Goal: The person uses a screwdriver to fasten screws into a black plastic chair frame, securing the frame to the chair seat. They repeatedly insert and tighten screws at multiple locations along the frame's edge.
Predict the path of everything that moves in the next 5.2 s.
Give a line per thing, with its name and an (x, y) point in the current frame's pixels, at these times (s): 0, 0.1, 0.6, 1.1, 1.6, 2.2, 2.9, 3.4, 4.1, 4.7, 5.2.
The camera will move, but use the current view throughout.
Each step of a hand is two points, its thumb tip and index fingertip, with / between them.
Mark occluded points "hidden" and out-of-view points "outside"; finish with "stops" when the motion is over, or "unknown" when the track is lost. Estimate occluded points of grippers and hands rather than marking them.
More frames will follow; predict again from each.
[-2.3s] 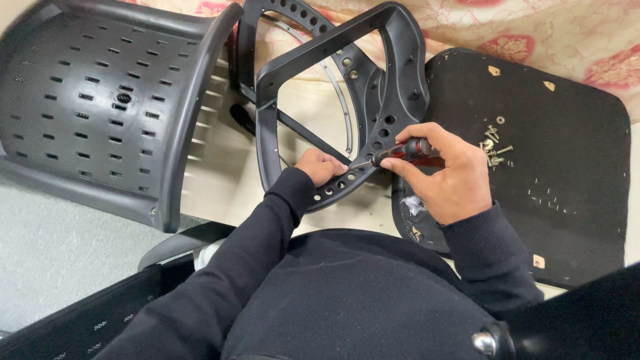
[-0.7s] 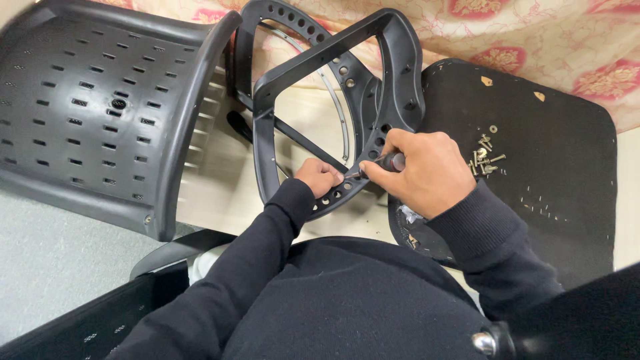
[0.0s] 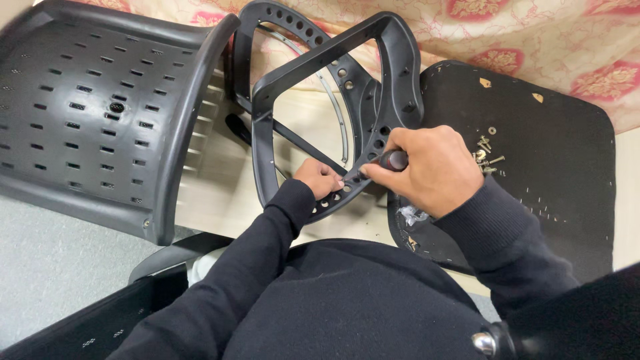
red and black screwdriver: (385, 164) (387, 163) (376, 167) (383, 160) (377, 161) (373, 161) (381, 168) (381, 191) (388, 184) (395, 182) (396, 175)
black plastic chair side frame: (387, 119) (386, 119) (385, 119) (385, 118) (385, 119) (385, 119) (386, 123) (391, 131) (396, 124) (392, 126) (391, 126)
left hand: (341, 183)/(339, 181) (340, 182)/(339, 182) (340, 183)/(338, 182) (340, 183)/(338, 181) (338, 182)/(340, 181) (338, 184)/(337, 183) (339, 191)/(340, 191) (337, 197)/(338, 197) (342, 194)/(344, 193) (339, 199)/(338, 198) (336, 196)/(338, 196)
right hand: (366, 170)/(390, 158) (371, 163)/(402, 159) (378, 181)/(376, 157) (365, 161)/(394, 158) (387, 171)/(377, 149) (354, 166)/(381, 157) (375, 179)/(380, 146) (383, 206)/(368, 167) (374, 197)/(379, 157) (386, 193)/(393, 159) (401, 185)/(399, 155)

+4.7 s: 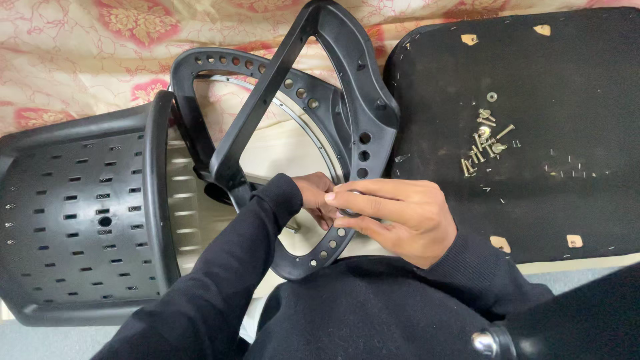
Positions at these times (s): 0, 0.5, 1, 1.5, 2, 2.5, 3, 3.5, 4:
red and black screwdriver: (345, 211) (343, 205) (342, 206) (345, 204) (336, 205) (329, 205) (328, 201) (338, 199) (334, 196)
left hand: (339, 216)/(339, 214) (334, 214)/(339, 211) (334, 216)/(337, 215) (333, 222)/(340, 218) (342, 209)/(341, 215) stops
right hand: (343, 223)/(332, 192) (354, 211)/(336, 187) (354, 213)/(339, 194) (341, 229)/(344, 211) (341, 223)/(333, 205) (341, 219)/(327, 204) (339, 218)/(327, 203) (341, 218)/(338, 198) (344, 216)/(333, 197)

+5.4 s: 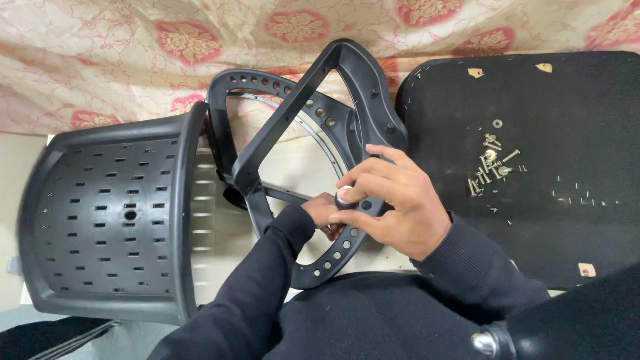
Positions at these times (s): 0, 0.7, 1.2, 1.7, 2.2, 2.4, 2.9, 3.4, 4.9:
red and black screwdriver: (344, 197) (333, 202) (323, 202) (328, 190) (333, 197) (334, 194) (329, 191) (326, 195) (325, 198)
black plastic chair side frame: (375, 139) (371, 138) (369, 141) (364, 135) (363, 136) (362, 136) (361, 135) (359, 136) (361, 141)
left hand: (352, 215)/(344, 224) (343, 233)/(343, 227) (346, 227)/(345, 225) (348, 215)/(346, 213) (355, 223)/(346, 215) (357, 240)/(344, 217) (361, 236)/(341, 220) (366, 226)/(343, 214) (368, 229)/(343, 227)
right hand: (339, 218)/(351, 199) (335, 217)/(325, 210) (334, 214)/(309, 197) (335, 203)/(315, 191) (335, 212)/(322, 186) (332, 205)/(326, 184) (325, 206)/(322, 181) (330, 205)/(316, 182) (321, 213)/(328, 192)

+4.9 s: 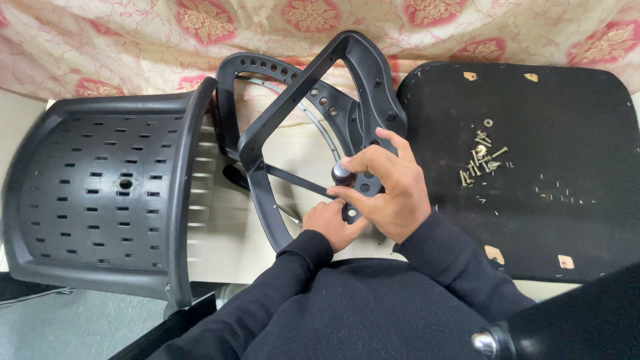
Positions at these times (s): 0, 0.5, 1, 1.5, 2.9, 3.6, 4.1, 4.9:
red and black screwdriver: (343, 175) (344, 176) (339, 180) (339, 177) (419, 139) (479, 185) (489, 190) (490, 193)
left hand: (372, 218)/(344, 215) (370, 216)/(348, 213) (368, 217)/(346, 214) (365, 218)/(345, 217) (343, 198)/(348, 206) (354, 201)/(338, 207) (374, 170)/(350, 168) (358, 166)/(358, 168)
right hand: (337, 190)/(347, 168) (352, 190)/(329, 151) (348, 191)/(330, 161) (339, 190)/(336, 158) (422, 132)/(451, 97) (461, 188)/(470, 185) (479, 185)/(487, 186) (477, 188)/(483, 192)

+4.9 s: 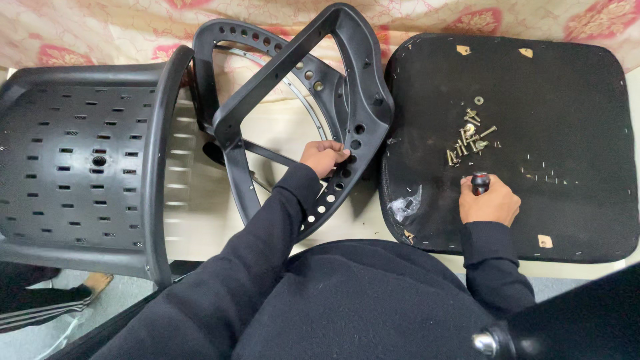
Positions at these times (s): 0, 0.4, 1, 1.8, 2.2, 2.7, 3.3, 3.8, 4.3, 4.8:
red and black screwdriver: (480, 184) (484, 184) (488, 182) (385, 129) (361, 124) (356, 118) (354, 122) (354, 122) (357, 120) (360, 121)
black plastic chair side frame: (359, 117) (362, 116) (364, 116) (367, 117) (364, 105) (364, 96) (360, 98) stops
left hand: (347, 152)/(347, 153) (339, 161)/(344, 157) (334, 177)/(339, 177) (354, 142)/(354, 137) (354, 142)/(354, 139) (355, 143)/(353, 141) (355, 146)/(353, 144) (355, 142)/(353, 144) (353, 146)/(352, 144) (353, 148)/(351, 144)
right hand: (467, 179)/(473, 182) (468, 184)/(472, 182) (472, 176)/(476, 179) (369, 133)/(372, 132) (353, 133)/(359, 127) (357, 127)/(366, 113) (353, 132)/(354, 125) (351, 135)/(354, 125) (355, 134)/(362, 127) (355, 132)/(364, 132)

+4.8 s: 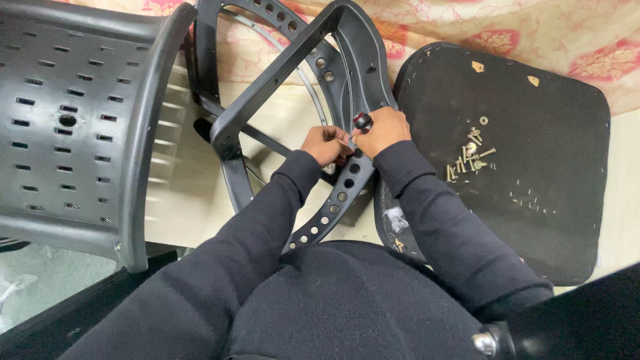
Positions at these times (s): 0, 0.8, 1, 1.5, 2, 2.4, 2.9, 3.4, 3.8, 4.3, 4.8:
red and black screwdriver: (362, 123) (398, 94) (393, 90) (387, 89) (381, 90) (362, 85) (358, 88) (335, 105) (337, 114) (359, 90) (344, 101)
black plastic chair side frame: (364, 102) (358, 116) (358, 115) (358, 114) (356, 114) (350, 120) (354, 120) (357, 121) (358, 123) (353, 113) (350, 116)
left hand: (349, 148)/(347, 144) (348, 143)/(346, 142) (347, 144)/(345, 142) (348, 144)/(345, 143) (348, 144)/(345, 143) (351, 140)/(345, 144) (350, 140)/(345, 143) (344, 140)/(344, 134) (345, 133)/(348, 131) (347, 137)/(345, 139) (343, 139)/(342, 138)
right hand: (356, 133)/(365, 134) (383, 81)/(405, 60) (377, 76)/(399, 56) (370, 79)/(390, 58) (359, 87)/(380, 60) (342, 93)/(350, 47) (358, 83)/(341, 69) (323, 117)/(329, 88) (317, 124)/(334, 103) (344, 99)/(349, 79) (338, 109)/(348, 86)

